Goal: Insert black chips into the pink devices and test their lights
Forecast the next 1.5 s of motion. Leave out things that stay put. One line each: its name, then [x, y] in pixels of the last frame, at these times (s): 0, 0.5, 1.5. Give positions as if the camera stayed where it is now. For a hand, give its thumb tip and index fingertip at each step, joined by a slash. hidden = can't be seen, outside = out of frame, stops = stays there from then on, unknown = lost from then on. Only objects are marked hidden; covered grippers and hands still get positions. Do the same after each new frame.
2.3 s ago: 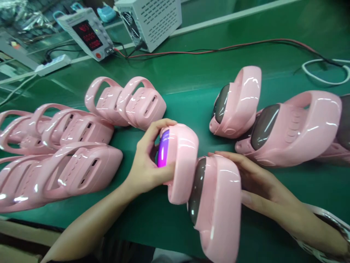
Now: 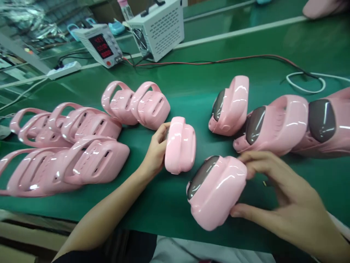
right hand: [229, 201]/[240, 180] [241, 211]/[241, 210] [216, 184]/[215, 160]

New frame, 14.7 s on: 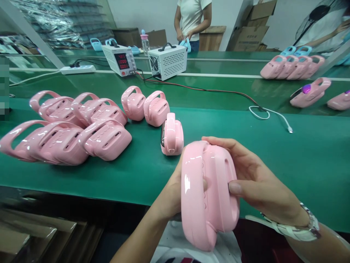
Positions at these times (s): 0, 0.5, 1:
right hand: [224, 185]/[209, 144] [228, 186]/[208, 145] [221, 161]/[222, 161]

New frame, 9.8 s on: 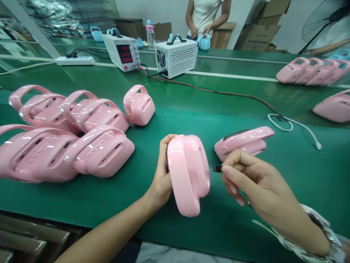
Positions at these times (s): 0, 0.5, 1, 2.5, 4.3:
pink handled device: [242, 144] [242, 144] [242, 144] [242, 144] [347, 93]
pink handled device: hidden hidden [184, 175] [188, 170] [236, 145]
small black chip: [218, 169] [203, 171] [203, 174] hidden hidden
right hand: [222, 161]/[228, 177] [199, 165]/[210, 180] [205, 169]/[212, 179] [205, 164]/[204, 147] [301, 103]/[295, 110]

